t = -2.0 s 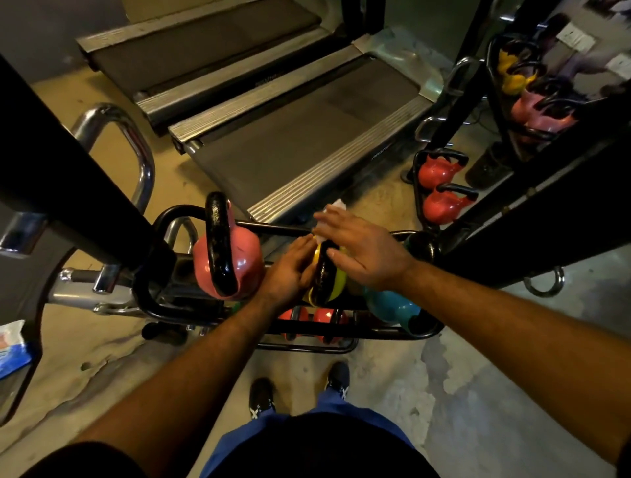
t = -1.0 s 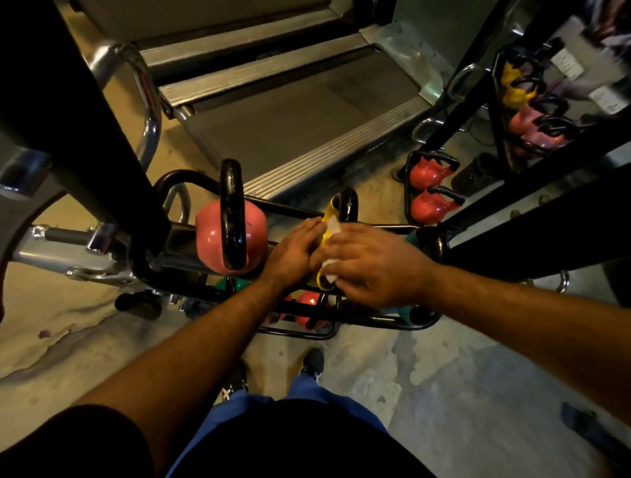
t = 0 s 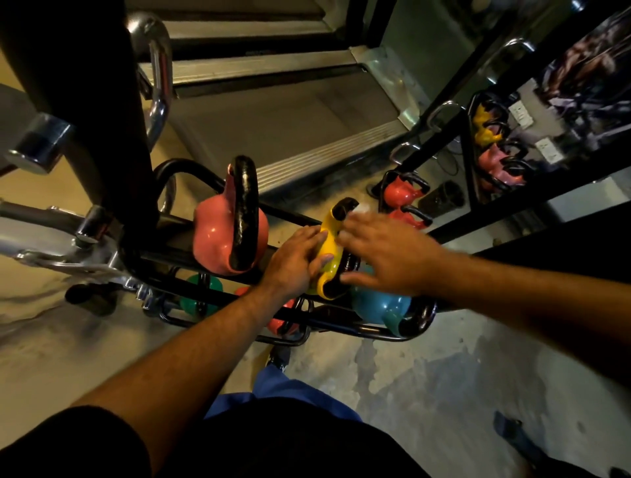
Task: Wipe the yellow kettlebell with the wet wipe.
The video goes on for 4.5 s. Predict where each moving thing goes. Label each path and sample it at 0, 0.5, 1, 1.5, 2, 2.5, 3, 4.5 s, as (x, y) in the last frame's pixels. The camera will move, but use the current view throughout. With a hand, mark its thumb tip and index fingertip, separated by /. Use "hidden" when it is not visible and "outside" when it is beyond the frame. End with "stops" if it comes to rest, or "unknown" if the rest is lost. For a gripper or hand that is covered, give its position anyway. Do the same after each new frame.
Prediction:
white wet wipe: (360, 210) (350, 190) (350, 190) (350, 191) (353, 197) (353, 222) (368, 219) hidden
left hand: (331, 256)/(324, 234) (331, 253)/(327, 228) (331, 253)/(329, 228) (328, 253)/(327, 229) (332, 252)/(326, 227) (333, 253)/(338, 232) (348, 260)/(344, 237) (329, 264)/(322, 246)
right hand: (338, 273)/(332, 231) (338, 243)/(337, 221) (337, 228)/(339, 219) (339, 230)/(335, 221) (344, 250)/(334, 228) (343, 271)/(337, 234) (354, 251)/(360, 212) (374, 216)/(362, 197)

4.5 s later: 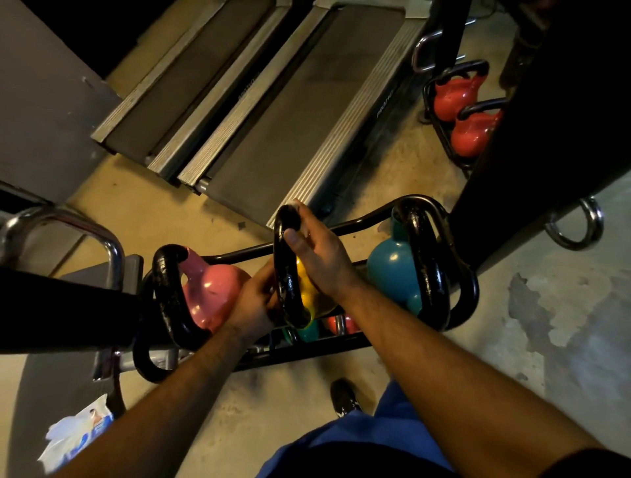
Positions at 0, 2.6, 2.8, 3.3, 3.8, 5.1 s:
left hand: (302, 288)/(294, 269) (285, 266)/(293, 273) (282, 256)/(294, 269) (283, 269)/(302, 263) (290, 286)/(292, 269) (297, 288)/(294, 256)
right hand: (283, 228)/(292, 199) (303, 345)/(280, 303) (304, 351)/(283, 309) (295, 335)/(275, 297) (288, 337)/(290, 276) (290, 245)/(279, 254)

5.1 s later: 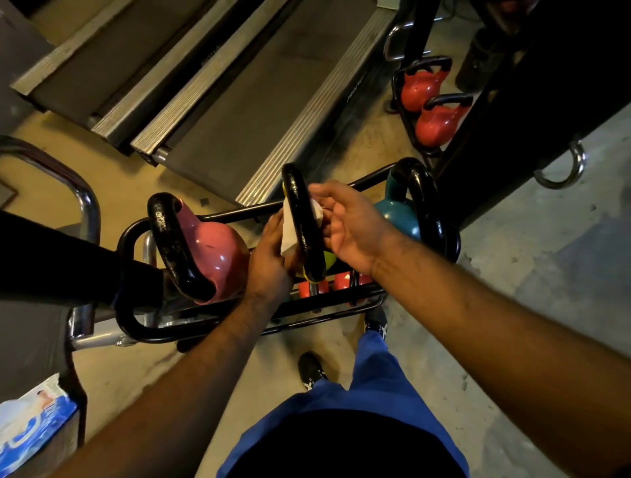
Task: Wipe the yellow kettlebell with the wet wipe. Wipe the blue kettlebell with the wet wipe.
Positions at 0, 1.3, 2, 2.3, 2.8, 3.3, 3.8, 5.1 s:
white wet wipe: (296, 224) (297, 199) (289, 212) (303, 253) (337, 217) (344, 225) (374, 268) (425, 221)
left hand: (303, 239)/(299, 209) (303, 238)/(307, 225) (304, 236)/(303, 212) (304, 242)/(298, 213) (301, 234)/(294, 206) (295, 252)/(292, 222) (312, 305)/(311, 288) (401, 236)/(389, 203)
right hand: (309, 188)/(292, 201) (320, 162)/(309, 169) (312, 201)/(302, 197) (318, 237)/(307, 238) (353, 199)/(345, 198) (355, 223)/(360, 198) (388, 259)/(391, 231) (429, 253)/(412, 232)

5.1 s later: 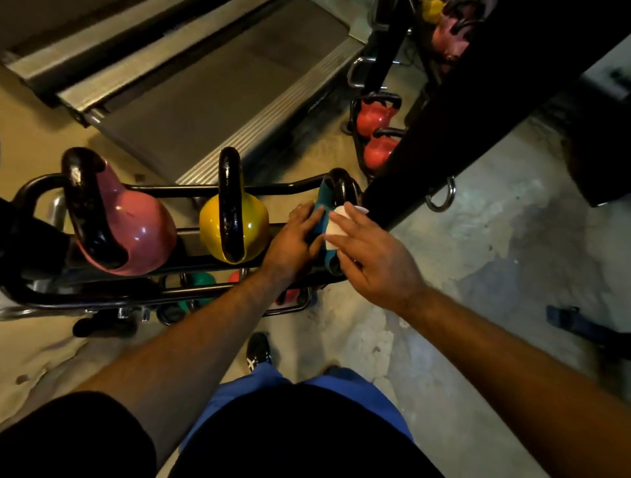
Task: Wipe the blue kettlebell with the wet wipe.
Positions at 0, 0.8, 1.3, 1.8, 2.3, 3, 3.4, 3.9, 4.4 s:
white wet wipe: (341, 223) (336, 203) (334, 253) (341, 240) (334, 205) (322, 177) (325, 180) (334, 192) (344, 223)
right hand: (340, 250)/(330, 231) (346, 228)/(333, 204) (352, 282)/(332, 265) (356, 274)/(333, 253) (328, 237)/(329, 208) (312, 208)/(326, 179) (304, 205)/(328, 181) (321, 232)/(336, 184) (333, 254)/(349, 212)

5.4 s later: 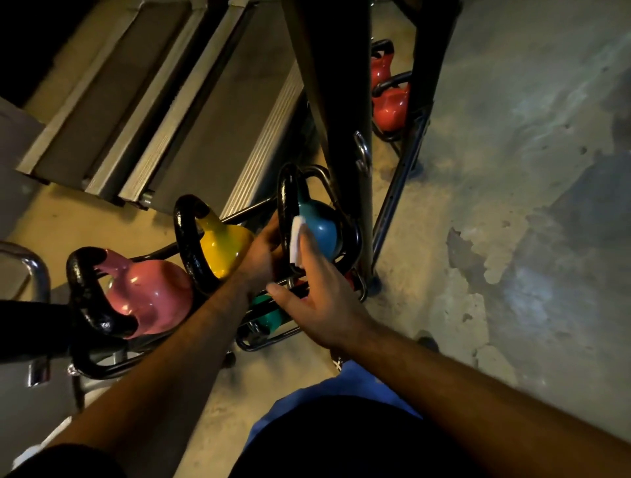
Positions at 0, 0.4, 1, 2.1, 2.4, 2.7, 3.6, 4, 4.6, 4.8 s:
white wet wipe: (297, 240) (281, 181) (289, 165) (293, 224) (308, 248) (320, 241) (285, 246) (283, 216) (262, 197) (272, 201)
right hand: (270, 284)/(299, 224) (254, 213)/(287, 163) (272, 177)/(292, 163) (281, 260)/(291, 209) (292, 260)/(289, 258) (322, 207)/(294, 236) (287, 199)/(282, 221) (291, 187)/(278, 204) (268, 154)/(264, 176) (279, 171)/(275, 187)

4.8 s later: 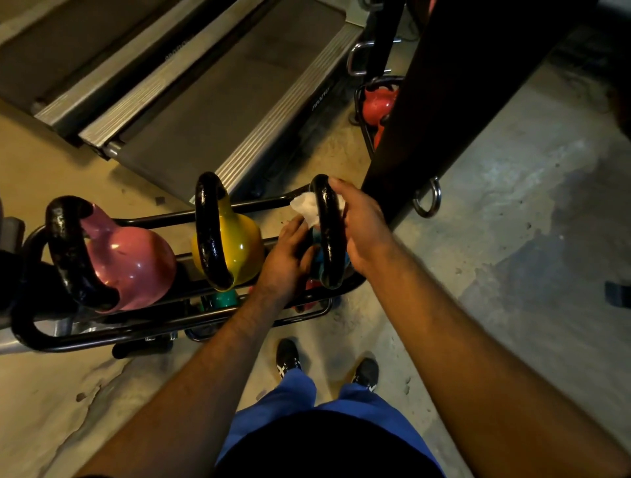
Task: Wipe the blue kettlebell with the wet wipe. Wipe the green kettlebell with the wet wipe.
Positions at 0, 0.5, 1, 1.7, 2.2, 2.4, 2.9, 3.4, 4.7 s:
white wet wipe: (310, 208) (327, 251) (318, 241) (371, 262) (364, 377) (326, 408) (223, 397) (216, 349) (203, 311)
left hand: (320, 243)/(320, 217) (324, 252)/(311, 215) (326, 251)/(320, 224) (316, 251)/(304, 221) (302, 345)/(287, 314) (262, 395)/(259, 368) (176, 392)/(183, 373) (193, 349)/(200, 339) (212, 307)/(210, 300)
right hand: (327, 182)/(315, 194) (369, 206)/(332, 215) (341, 232)/(324, 223) (394, 262)/(390, 244) (387, 364)/(378, 353) (341, 409)/(341, 373) (230, 392)/(222, 380) (216, 359)/(217, 341) (212, 326)/(206, 324)

